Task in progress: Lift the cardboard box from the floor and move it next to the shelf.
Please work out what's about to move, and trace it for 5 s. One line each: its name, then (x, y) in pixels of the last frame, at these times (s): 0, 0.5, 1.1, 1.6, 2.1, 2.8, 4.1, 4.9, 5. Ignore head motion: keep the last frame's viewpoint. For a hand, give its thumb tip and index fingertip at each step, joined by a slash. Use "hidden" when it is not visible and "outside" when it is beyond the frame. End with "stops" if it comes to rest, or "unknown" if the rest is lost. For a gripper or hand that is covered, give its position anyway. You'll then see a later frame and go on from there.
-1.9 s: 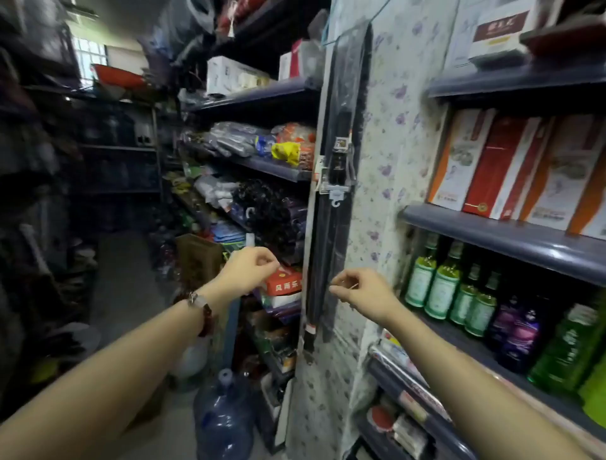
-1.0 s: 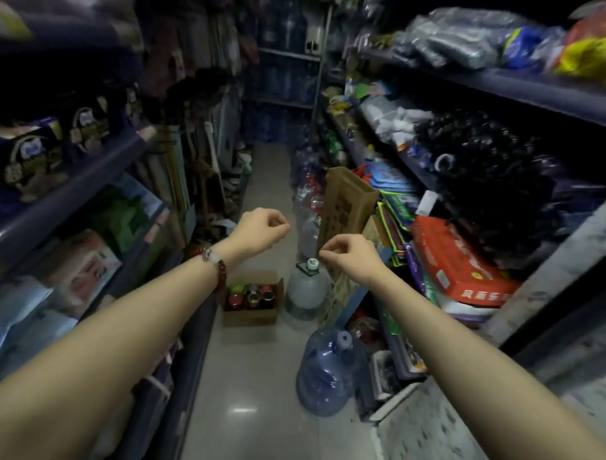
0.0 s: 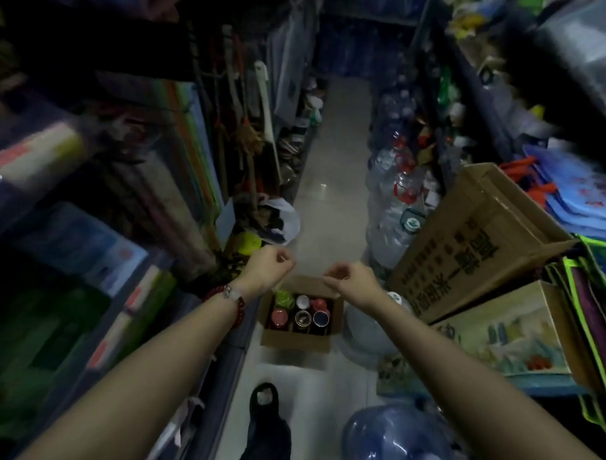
open cardboard box: (300, 317) (300, 317) (299, 317) (303, 321) (303, 325) (297, 328) (320, 331) outside outside
gold thermos: (302, 321) (302, 321) (302, 321) (302, 321) (303, 320) (297, 315) (326, 336) outside outside
dark navy thermos: (320, 322) (320, 322) (320, 322) (320, 322) (322, 321) (315, 318) (361, 344) outside outside
clear glass bottle with silver lid: (303, 303) (303, 303) (303, 303) (303, 303) (303, 303) (302, 298) (339, 295) outside outside
coral-red child's cup with handles: (320, 304) (320, 304) (320, 304) (320, 304) (319, 304) (318, 305) (370, 312) outside outside
pink thermos: (279, 319) (279, 319) (279, 319) (279, 319) (279, 317) (276, 317) (285, 331) outside outside
green bottle in plastic wrap: (284, 300) (284, 300) (284, 300) (284, 300) (284, 299) (282, 298) (301, 290) outside outside
left hand: (293, 260)/(292, 266) (301, 242)/(301, 246) (276, 291)/(272, 286) (273, 295)/(264, 285) (268, 297)/(268, 299) (265, 295)/(262, 298) (269, 282)/(267, 282) outside outside
right hand: (322, 278)/(325, 278) (333, 263)/(336, 265) (324, 297)/(333, 296) (329, 301)/(342, 299) (336, 306)/(340, 310) (335, 306)/(336, 312) (411, 321)/(413, 332) outside outside

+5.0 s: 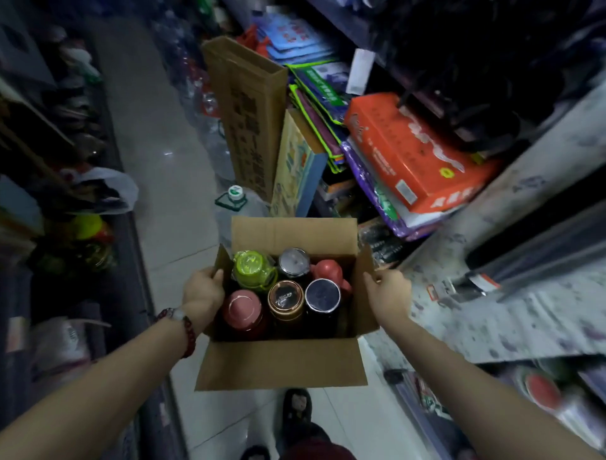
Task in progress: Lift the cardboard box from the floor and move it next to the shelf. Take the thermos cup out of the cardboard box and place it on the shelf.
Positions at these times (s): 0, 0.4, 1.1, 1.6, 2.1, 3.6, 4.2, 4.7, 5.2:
open cardboard box: (288, 304) (335, 380) outside outside outside (302, 445) stops
gold thermos: (286, 304) (335, 388) outside outside outside (301, 453) (314, 454) stops
dark navy thermos: (322, 304) (373, 398) outside outside outside (317, 436) (328, 433) (325, 440) (325, 440)
clear glass bottle with silver lid: (294, 265) (355, 340) outside outside outside (297, 424) (298, 435) stops
coral-red child's cup with handles: (329, 273) (388, 360) outside outside outside (314, 409) stops
pink thermos: (244, 313) (289, 377) outside outside outside outside outside stops
green bottle in plastic wrap: (254, 270) (311, 333) outside outside outside (276, 441) (275, 446) stops
left hand: (220, 271)/(221, 279) (276, 316)/(275, 322) outside/(359, 452) outside outside outside/(257, 458) (262, 458)/(249, 455) outside (319, 456)/(313, 440)
right hand: (367, 273)/(368, 288) (440, 389)/(442, 421) outside outside outside (338, 409)/(339, 409) (339, 415)/(343, 404) (325, 450)/(324, 437) (328, 431)/(322, 423)

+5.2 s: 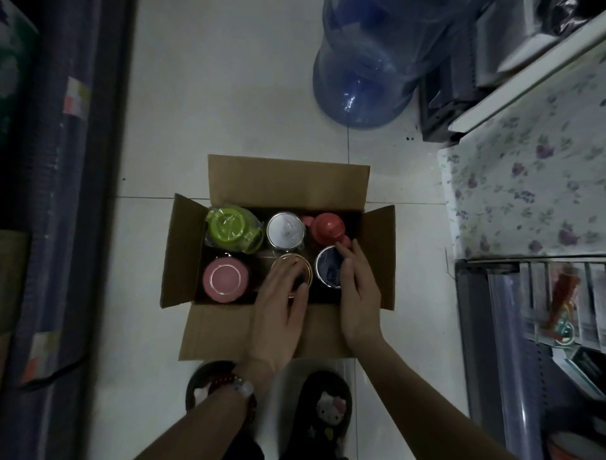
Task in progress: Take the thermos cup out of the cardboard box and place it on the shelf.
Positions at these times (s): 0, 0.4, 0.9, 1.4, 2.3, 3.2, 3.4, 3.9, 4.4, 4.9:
gold thermos: (294, 272) (292, 275) (287, 279) (277, 273) hidden hidden hidden hidden hidden hidden
dark navy thermos: (330, 267) (333, 265) (340, 266) (358, 259) hidden hidden hidden hidden hidden hidden
left hand: (307, 284)/(305, 256) (316, 292)/(294, 251) (311, 291)/(290, 256) (304, 284)/(278, 247) unknown
right hand: (344, 258)/(337, 240) (322, 266)/(339, 236) (321, 266)/(345, 238) (336, 256)/(364, 229) unknown

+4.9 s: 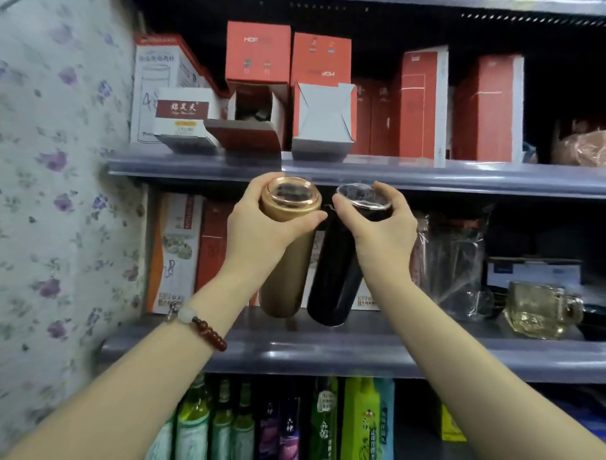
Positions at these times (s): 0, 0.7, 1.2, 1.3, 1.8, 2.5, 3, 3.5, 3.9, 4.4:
gold thermos: (287, 250) (286, 267) (279, 269) (279, 268) (276, 265) (281, 267) stops
dark navy thermos: (344, 258) (330, 271) (323, 272) (321, 271) (315, 269) (324, 268) stops
left hand: (323, 218)/(291, 179) (313, 219)/(288, 204) (301, 236)/(261, 216) (302, 235)/(262, 217) (289, 235)/(260, 213) (141, 419)/(145, 401) unknown
right hand: (337, 198)/(370, 181) (320, 215)/(337, 209) (310, 240)/(335, 222) (308, 239)/(336, 222) (310, 254)/(335, 233) (195, 415)/(196, 401) unknown

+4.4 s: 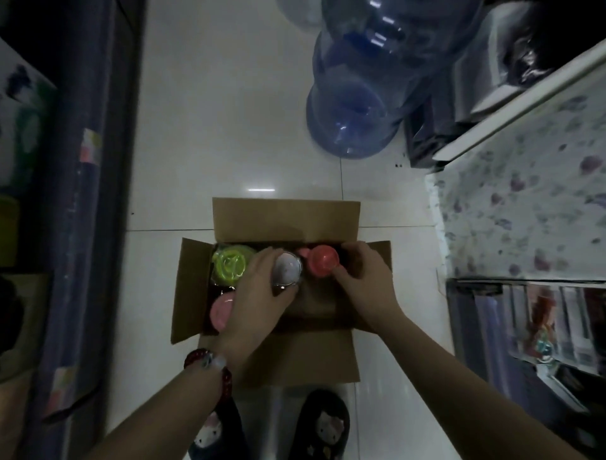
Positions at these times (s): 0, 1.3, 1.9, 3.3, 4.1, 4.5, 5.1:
clear glass bottle with silver lid: (287, 270) (287, 269) (331, 258) hidden hidden hidden hidden
coral-red child's cup with handles: (323, 261) (327, 257) (393, 268) hidden hidden hidden hidden
left hand: (297, 284)/(284, 248) (301, 280)/(288, 247) (361, 278)/(331, 222) unknown
right hand: (326, 264)/(337, 247) (311, 260)/(330, 241) (388, 259)/(433, 225) unknown

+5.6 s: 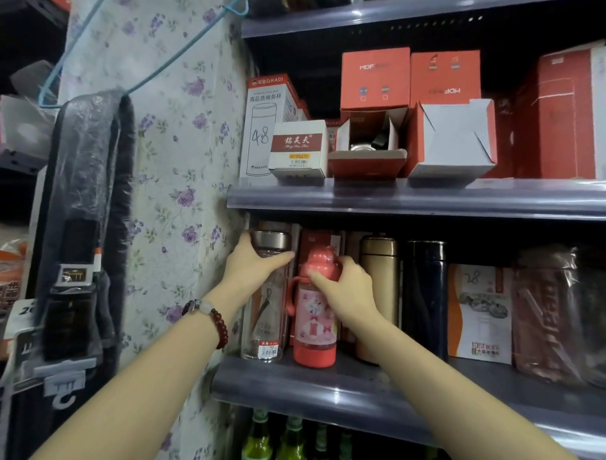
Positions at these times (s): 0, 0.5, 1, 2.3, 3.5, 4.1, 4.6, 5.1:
left hand: (294, 252)/(264, 232) (268, 288)/(257, 256) (203, 450)/(209, 430) unknown
right hand: (305, 270)/(325, 265) (325, 307)/(331, 285) (240, 454)/(243, 450) unknown

